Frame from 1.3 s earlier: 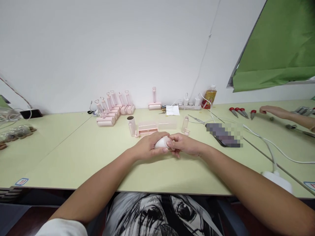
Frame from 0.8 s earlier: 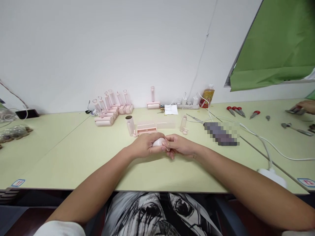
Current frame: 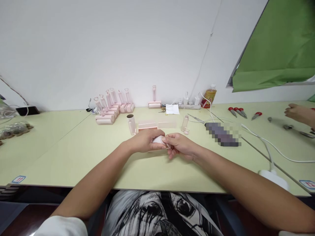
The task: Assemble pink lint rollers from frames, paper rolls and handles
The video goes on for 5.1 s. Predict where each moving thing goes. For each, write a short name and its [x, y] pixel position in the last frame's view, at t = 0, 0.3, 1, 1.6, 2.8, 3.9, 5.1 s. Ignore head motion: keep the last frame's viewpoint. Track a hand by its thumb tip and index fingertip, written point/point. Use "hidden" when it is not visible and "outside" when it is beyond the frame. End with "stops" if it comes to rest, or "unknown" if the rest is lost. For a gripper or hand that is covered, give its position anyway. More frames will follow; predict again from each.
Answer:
pink lint roller head with white paper roll: [158, 141] [160, 144] [149, 141] [150, 147] [151, 151] [149, 162] [149, 162]
translucent pink roller handle: [185, 123] [185, 123] [185, 123] [185, 123] [168, 131] [168, 138] [169, 140]
left hand: [167, 147]/[163, 141] [166, 151]/[162, 142] [154, 128]/[151, 127] [157, 134]/[154, 135] [157, 136]/[153, 136] [165, 143]/[164, 137] [166, 146]/[166, 139]
right hand: [160, 138]/[166, 144] [161, 136]/[166, 141] [187, 116]/[190, 114] [184, 131]/[189, 129] [172, 133]/[171, 131] [172, 126]/[175, 125] [169, 129]/[168, 131]

